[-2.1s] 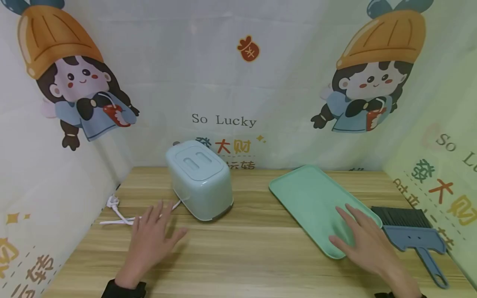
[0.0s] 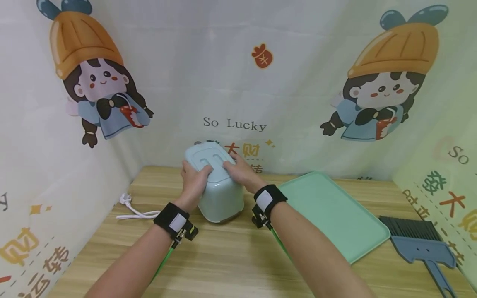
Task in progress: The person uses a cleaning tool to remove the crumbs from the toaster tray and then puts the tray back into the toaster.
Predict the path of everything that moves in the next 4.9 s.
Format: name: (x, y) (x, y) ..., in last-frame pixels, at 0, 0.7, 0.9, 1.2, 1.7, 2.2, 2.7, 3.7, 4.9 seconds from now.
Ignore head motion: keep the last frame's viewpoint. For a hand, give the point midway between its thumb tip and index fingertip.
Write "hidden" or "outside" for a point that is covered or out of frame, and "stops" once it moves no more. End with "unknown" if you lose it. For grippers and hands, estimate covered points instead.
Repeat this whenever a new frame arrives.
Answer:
mint green toaster: (216, 182) (237, 186) (241, 186) stops
left hand: (195, 161) (222, 160) (226, 159) (229, 158) (227, 157) (246, 162) (249, 169) stops
right hand: (224, 158) (247, 165) (252, 166) (255, 166) (260, 173) (261, 213) (250, 219) (241, 216) (240, 218)

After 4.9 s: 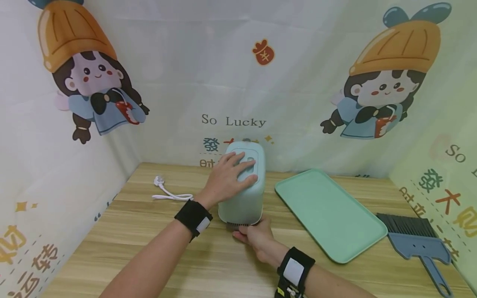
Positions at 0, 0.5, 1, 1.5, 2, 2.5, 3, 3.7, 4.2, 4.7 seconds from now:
metal crumb tray: (234, 227) (237, 232) (236, 234) (237, 235) (237, 237) (237, 239) (237, 241) (236, 245) (236, 248) (236, 254)
right hand: (239, 217) (238, 225) (237, 226) (237, 229) (237, 234) (237, 239) (236, 243) (236, 252) (237, 258) (238, 266)

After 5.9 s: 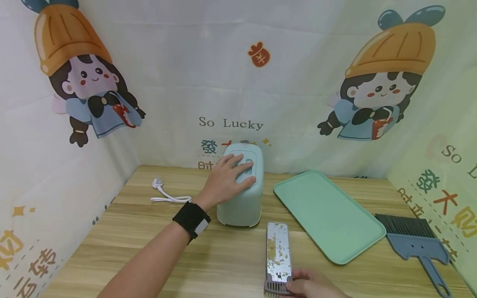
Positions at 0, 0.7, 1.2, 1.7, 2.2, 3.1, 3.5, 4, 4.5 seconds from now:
metal crumb tray: (278, 257) (295, 207) (301, 201) (299, 206) (297, 207) stops
green plastic tray: (329, 214) (329, 214) (329, 214) (329, 214) (329, 214) (329, 214) (330, 217) (328, 218) (320, 218)
left hand: (246, 169) (245, 169) (258, 205) (274, 215) (275, 215) (271, 214) stops
right hand: (277, 271) (288, 220) (292, 215) (290, 218) (286, 220) (346, 200) (352, 204) (350, 209) (346, 219)

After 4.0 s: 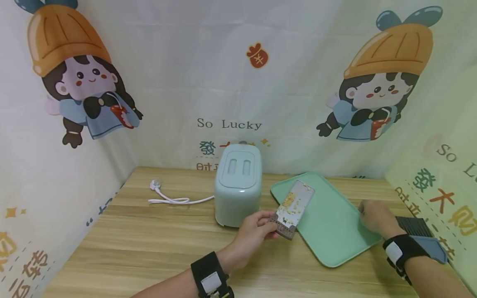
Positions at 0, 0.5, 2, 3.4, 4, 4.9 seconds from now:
metal crumb tray: (293, 208) (293, 207) (290, 210) (285, 210) (286, 214) (285, 225)
green plastic tray: (326, 218) (317, 218) (304, 221) stops
blue hand brush: (423, 240) (423, 240) (423, 240) (398, 220) (384, 204) (328, 200)
right hand: (347, 208) (343, 219) (330, 230) (407, 220) (406, 189) (348, 178)

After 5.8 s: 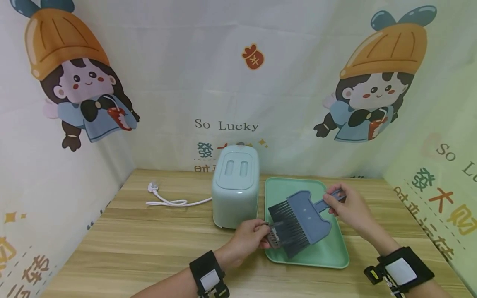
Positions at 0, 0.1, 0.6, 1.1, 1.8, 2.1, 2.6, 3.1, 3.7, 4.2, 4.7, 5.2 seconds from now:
metal crumb tray: (277, 235) (277, 235) (272, 239) (276, 237) (284, 235) (274, 238) (285, 233) (277, 236) (285, 233) (285, 231) stops
blue hand brush: (304, 220) (307, 219) (300, 218) (304, 213) (320, 214) (301, 214) (325, 217) (308, 213) (330, 208) (328, 208) (326, 196) (325, 190)
right hand: (314, 192) (317, 191) (310, 188) (314, 185) (326, 186) (314, 184) (333, 191) (321, 186) (341, 186) (340, 188) (341, 181) (339, 179)

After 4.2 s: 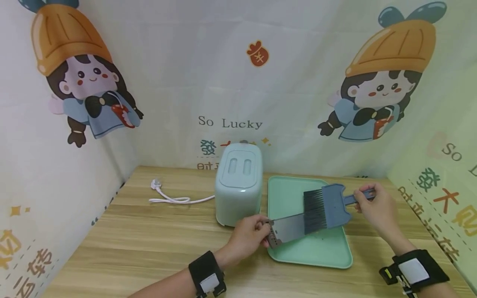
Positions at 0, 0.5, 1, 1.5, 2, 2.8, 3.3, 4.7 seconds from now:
blue hand brush: (331, 207) (329, 195) (328, 189) (324, 187) (329, 184) (328, 195) (324, 197) (328, 189)
right hand: (344, 187) (344, 180) (343, 178) (339, 176) (342, 175) (340, 180) (336, 182) (339, 179)

